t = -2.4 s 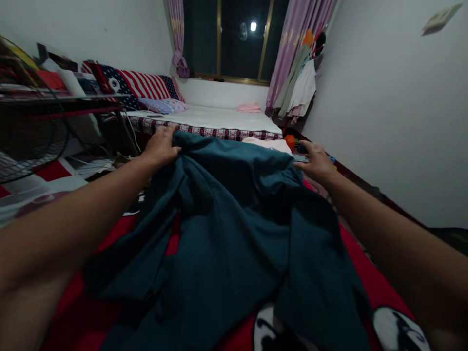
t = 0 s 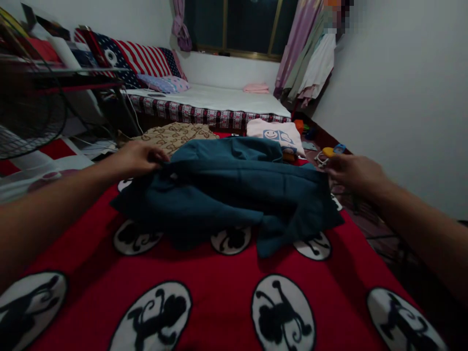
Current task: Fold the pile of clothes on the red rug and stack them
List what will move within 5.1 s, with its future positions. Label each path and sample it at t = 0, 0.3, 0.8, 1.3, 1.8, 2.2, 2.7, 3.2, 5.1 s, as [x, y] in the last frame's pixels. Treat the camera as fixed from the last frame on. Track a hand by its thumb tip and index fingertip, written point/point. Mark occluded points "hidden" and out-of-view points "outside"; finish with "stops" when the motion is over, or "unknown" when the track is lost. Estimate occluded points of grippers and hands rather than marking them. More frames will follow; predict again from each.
dark teal jacket: [230, 187] [233, 182] [228, 181] [226, 196] [235, 202] [236, 205] [236, 216] [236, 222] [232, 240]
left hand: [162, 169]/[169, 166] [215, 198]/[223, 181] [210, 215]/[219, 212] [220, 269]/[227, 272] [234, 250]/[240, 248] [240, 258]/[246, 264] [236, 281]/[245, 289] [229, 258]/[238, 258] [125, 291]/[142, 280]
right hand: [326, 174]/[326, 173] [273, 226]/[260, 204] [287, 239]/[281, 231] [307, 208]/[312, 208] [276, 297]/[287, 283] [271, 263]/[273, 264] [264, 287]/[247, 283] [278, 235]/[261, 230] [337, 308]/[319, 291]

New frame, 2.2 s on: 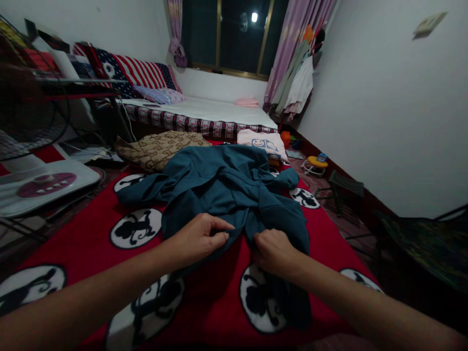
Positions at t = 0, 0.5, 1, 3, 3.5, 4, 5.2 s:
dark teal jacket: [227, 200] [226, 209] [226, 215] [222, 229] [235, 214] [234, 206] [226, 229]
left hand: [229, 237]/[234, 244] [225, 256]/[233, 265] [220, 241]/[228, 243] [128, 268]/[143, 261] [228, 217]/[232, 197] [227, 192]/[227, 181] [203, 210]/[207, 196]
right hand: [257, 248]/[259, 250] [250, 266]/[236, 265] [263, 225]/[249, 222] [308, 277]/[296, 267] [270, 191]/[269, 181] [251, 174]/[247, 163] [252, 215]/[247, 199]

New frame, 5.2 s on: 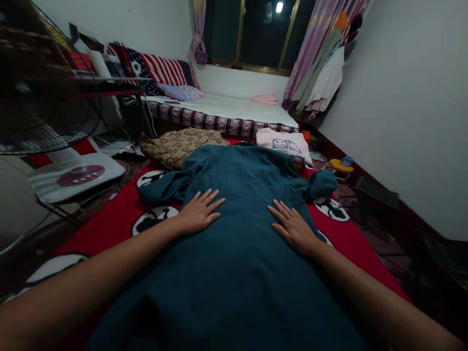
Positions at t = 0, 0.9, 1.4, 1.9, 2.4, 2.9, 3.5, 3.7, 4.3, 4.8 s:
dark teal jacket: [243, 234] [231, 222] [248, 223] [246, 217] [247, 214] [248, 215] [249, 210] [246, 212] [244, 211] [241, 218]
left hand: [220, 212]/[224, 197] [147, 173]/[144, 172] [257, 131]/[270, 113] [237, 195]/[241, 193] [218, 159]/[224, 160] unknown
right hand: [271, 222]/[266, 204] [255, 208]/[252, 195] [260, 209]/[257, 196] [271, 205]/[265, 208] [290, 199]/[286, 193] [288, 194]/[287, 188] [286, 165]/[286, 164] [278, 174]/[283, 166] [263, 174]/[265, 163] [257, 189]/[254, 183]

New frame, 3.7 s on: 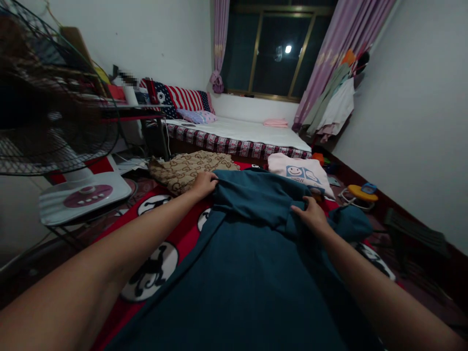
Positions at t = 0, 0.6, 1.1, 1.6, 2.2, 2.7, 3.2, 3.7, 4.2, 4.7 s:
dark teal jacket: [256, 253] [253, 254] [250, 265] [256, 295] [267, 267] [273, 260] [274, 303] [284, 344] [281, 276] [274, 259]
left hand: [217, 180]/[219, 181] [226, 195]/[228, 189] [182, 283]/[169, 278] [185, 342]/[189, 314] outside outside/[265, 340] outside outside [253, 216]/[259, 207] [235, 193]/[228, 181]
right hand: [294, 207]/[300, 197] [277, 207]/[279, 193] [270, 225]/[266, 216] [287, 214]/[282, 212] [242, 196]/[240, 182] [275, 178]/[274, 175] [266, 263]/[241, 262] [265, 276]/[248, 268] [281, 300]/[265, 292] [273, 231]/[266, 226]

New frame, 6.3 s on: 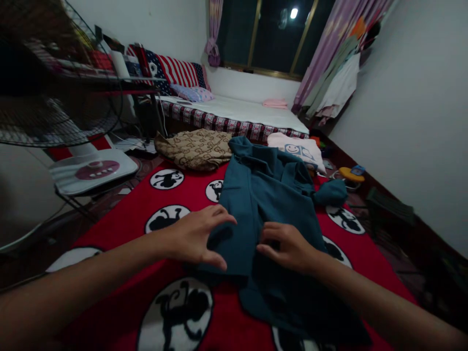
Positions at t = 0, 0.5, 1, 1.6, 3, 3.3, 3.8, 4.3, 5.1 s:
left hand: [226, 269]/[238, 226] [214, 196]/[222, 200] [219, 266]/[226, 279] [258, 206]/[250, 188] [221, 227]/[217, 207] [220, 230]/[217, 206] [218, 232]/[223, 220] [211, 237]/[218, 225] [210, 240]/[214, 219]
right hand: [259, 246]/[260, 248] [252, 262]/[239, 239] [270, 229]/[260, 227] [266, 185]/[264, 179] [314, 219]/[313, 223] [307, 199]/[311, 202] [319, 177]/[317, 176] [283, 188]/[278, 177] [304, 232]/[301, 214]

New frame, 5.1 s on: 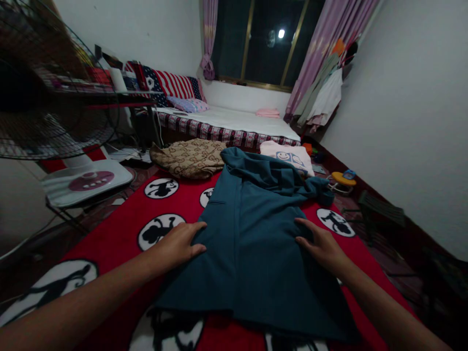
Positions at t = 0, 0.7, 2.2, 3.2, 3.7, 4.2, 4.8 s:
dark teal jacket: [260, 234] [255, 216] [254, 200] [258, 206] [260, 209] [261, 215] [257, 216]
left hand: [203, 248]/[208, 226] [240, 188]/[232, 179] [242, 188]/[235, 177] [241, 188]/[239, 182] [243, 193]/[240, 181] [241, 189]/[240, 179] [239, 185]/[243, 184]
right hand: [296, 237]/[292, 219] [257, 196]/[262, 202] unknown

